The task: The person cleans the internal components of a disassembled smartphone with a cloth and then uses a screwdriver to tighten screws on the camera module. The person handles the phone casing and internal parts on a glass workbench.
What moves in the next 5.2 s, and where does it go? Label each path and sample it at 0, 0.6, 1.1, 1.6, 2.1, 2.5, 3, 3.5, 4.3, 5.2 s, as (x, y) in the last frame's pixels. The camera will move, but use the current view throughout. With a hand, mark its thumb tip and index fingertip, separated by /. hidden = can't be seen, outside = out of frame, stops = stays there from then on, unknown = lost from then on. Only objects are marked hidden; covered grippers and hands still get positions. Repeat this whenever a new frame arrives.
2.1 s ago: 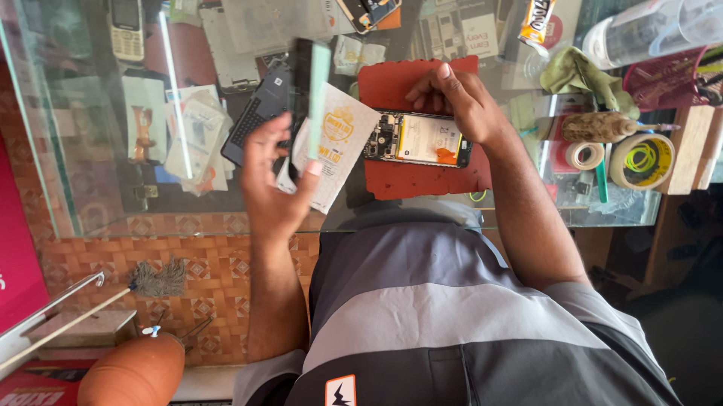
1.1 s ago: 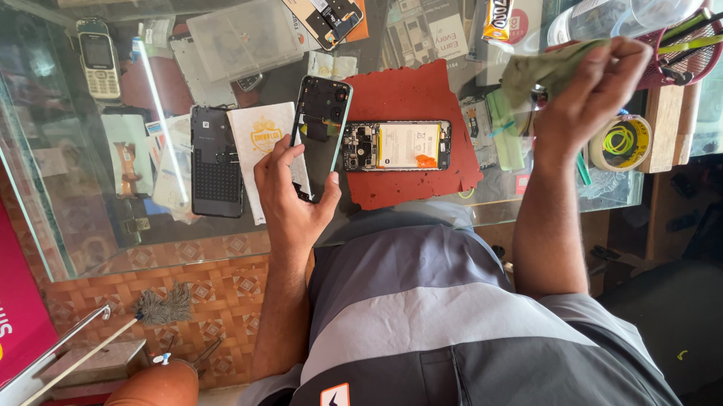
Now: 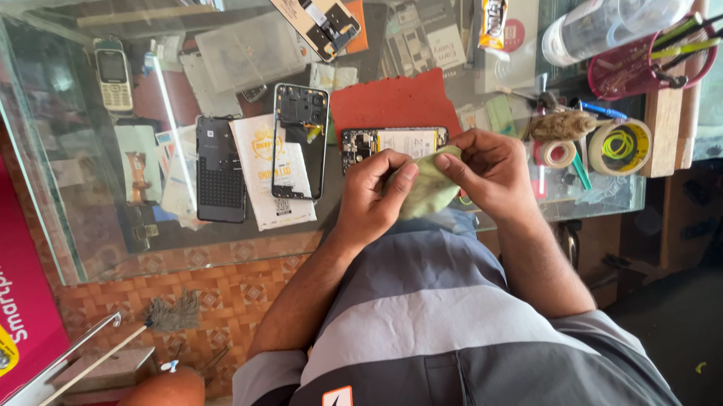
mint-edged phone frame: (299, 141) (299, 141) (299, 141) (299, 141) (299, 141) (299, 141) (299, 141) (299, 141) (293, 129) (394, 168)
green cleaning cloth: (429, 186) (410, 194) (429, 208) (450, 177) (443, 175) (434, 175) (428, 169) (428, 168) (512, 96) (525, 114)
left hand: (413, 169)/(411, 176) (406, 179)/(405, 178) (425, 185)/(424, 201) (358, 182)/(350, 157) (358, 177)/(354, 159) (352, 177)/(334, 162) (349, 178)/(336, 163) (349, 179)/(336, 162) (328, 166)/(278, 133) (353, 189)/(303, 124)
right hand: (442, 159)/(442, 154) (432, 160)/(428, 165) (451, 176)/(446, 174) (389, 180)/(377, 169) (387, 190)/(370, 171) (372, 186)/(357, 169) (368, 192)/(354, 169) (370, 193)/(355, 169) (492, 115)/(511, 94) (431, 200)/(429, 189)

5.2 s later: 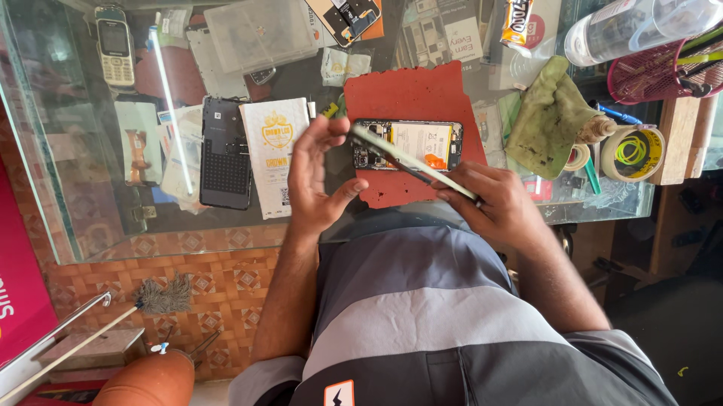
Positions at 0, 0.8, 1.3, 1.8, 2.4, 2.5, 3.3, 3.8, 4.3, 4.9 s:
mint-edged phone frame: (412, 164) (379, 179) (310, 148) (263, 165) (387, 214) (396, 205) (399, 201) (400, 196) (397, 199) (398, 216)
left hand: (369, 183)/(322, 113) (334, 177)/(337, 175) (280, 165)/(271, 161) (239, 186)/(226, 182) (336, 208)/(349, 203) (340, 203)/(362, 196) (352, 199)/(371, 189) (355, 199)/(372, 190) (353, 202)/(370, 191) (341, 222)/(364, 204)
right hand: (445, 199)/(444, 187) (478, 197)/(484, 190) (467, 202)/(476, 198) (344, 165)/(353, 156) (423, 141)/(419, 135) (415, 171)/(412, 158) (408, 188)/(407, 174) (401, 186)/(415, 173) (415, 188)/(413, 183) (349, 167)/(351, 158)

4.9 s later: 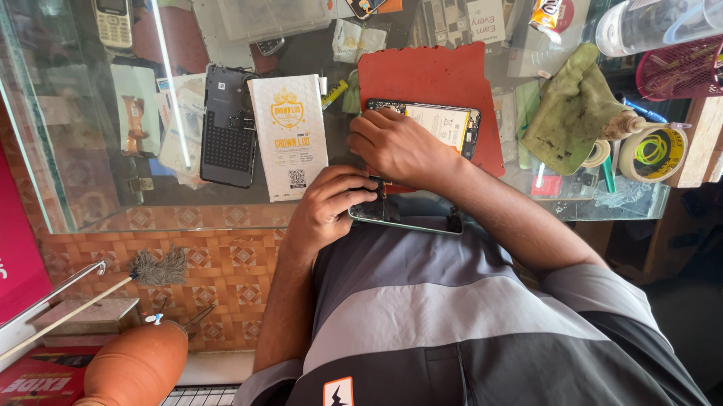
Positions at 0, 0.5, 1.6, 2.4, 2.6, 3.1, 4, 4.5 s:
mint-edged phone frame: (404, 208) (409, 195) (414, 182) stops
left hand: (345, 211)/(371, 194) (354, 198)/(375, 185) (359, 188)/(379, 168) (371, 193)/(388, 165) (370, 191)/(384, 168) (366, 191)/(386, 165) (363, 188)/(384, 164) (367, 184)/(384, 163)
right hand: (358, 155)/(361, 145) (412, 182)/(401, 165) (398, 142)/(411, 135) (404, 133)/(420, 136) (401, 135)/(424, 134) (401, 133)/(421, 134) (406, 136)/(422, 134) (400, 137)/(419, 135)

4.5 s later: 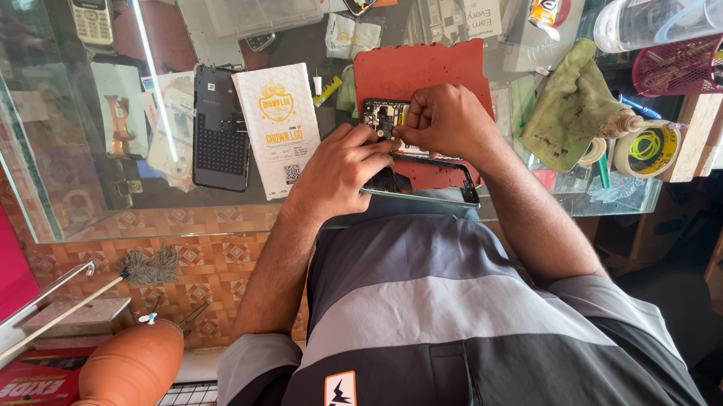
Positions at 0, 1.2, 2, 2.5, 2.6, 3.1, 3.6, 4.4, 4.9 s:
mint-edged phone frame: (418, 182) (419, 180) (419, 179) (427, 171) (427, 144) (420, 133) stops
opened smartphone with exposed battery: (395, 122) (395, 122) (395, 122) (395, 122) (395, 122) (395, 122) (421, 133) stops
left hand: (366, 183)/(384, 162) (369, 183)/(386, 160) (373, 182)/(385, 159) (375, 166)/(390, 140) (389, 158)/(378, 117) (384, 145)/(364, 107) (375, 166)/(368, 108) (376, 167)/(373, 113) (373, 168)/(372, 113)
right hand: (399, 135)/(418, 133) (399, 129)/(415, 130) (398, 134)/(416, 132) (485, 82)/(486, 85) (497, 105)/(500, 95) (453, 174)/(473, 101) (456, 170)/(466, 102) (460, 170)/(472, 98) (462, 173)/(476, 99)

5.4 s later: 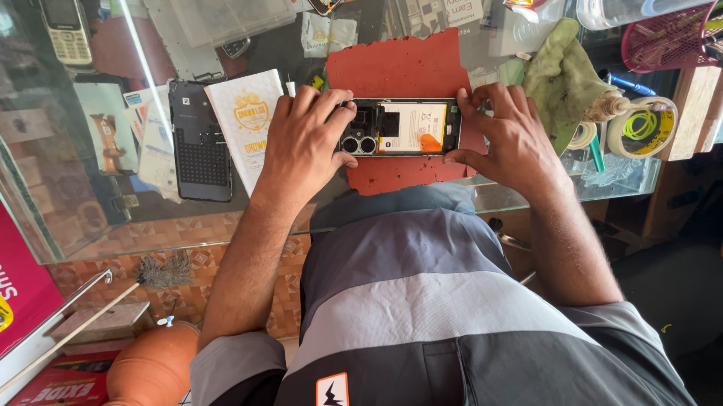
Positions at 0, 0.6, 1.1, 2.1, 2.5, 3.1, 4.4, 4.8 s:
mint-edged phone frame: (400, 126) (402, 131) (384, 137) (436, 112) (452, 110) (460, 104) (460, 122) (459, 115)
opened smartphone with exposed battery: (404, 126) (408, 130) (393, 135) (442, 119) (461, 116) (469, 110) (473, 124) (472, 117)
left hand: (354, 168)/(348, 111) (351, 162)/(353, 113) (342, 163)/(351, 121) (397, 108)/(404, 93) (418, 109)/(430, 94) (431, 114)/(432, 97) (454, 124)/(461, 104) (443, 113)/(446, 98)
right hand: (451, 163)/(460, 95) (454, 164)/(462, 92) (417, 175)/(411, 113) (472, 125)/(472, 107) (464, 123)/(461, 105) (468, 124)/(490, 68) (473, 137)/(490, 120) (473, 141)/(497, 102)

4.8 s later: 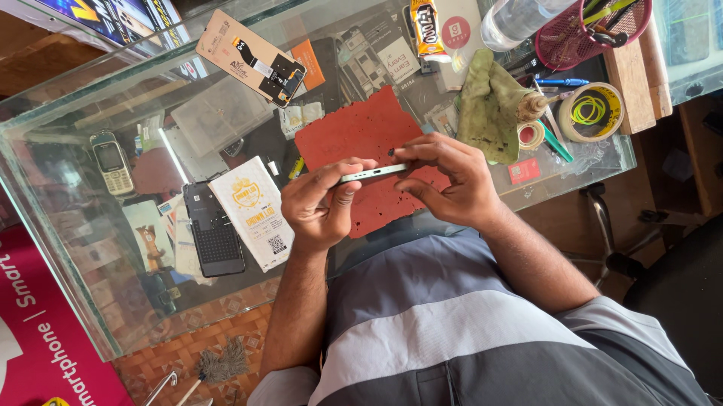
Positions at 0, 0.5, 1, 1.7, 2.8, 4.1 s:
mint-edged phone frame: (374, 173) (374, 179) (359, 173) (352, 182) (385, 176) (366, 183)
opened smartphone with exposed battery: (376, 174) (376, 180) (363, 178) (352, 186) (385, 182) (366, 185)
left hand: (358, 175)/(358, 164) (387, 184)/(376, 172) (342, 183)/(331, 169) (333, 186)/(332, 177) (346, 183)/(344, 178) (357, 188)/(358, 176)
right hand: (397, 187)/(401, 154) (400, 181)/(408, 170) (387, 203)/(391, 146) (379, 186)/(368, 178) (420, 176)/(427, 164) (383, 189)/(376, 182)

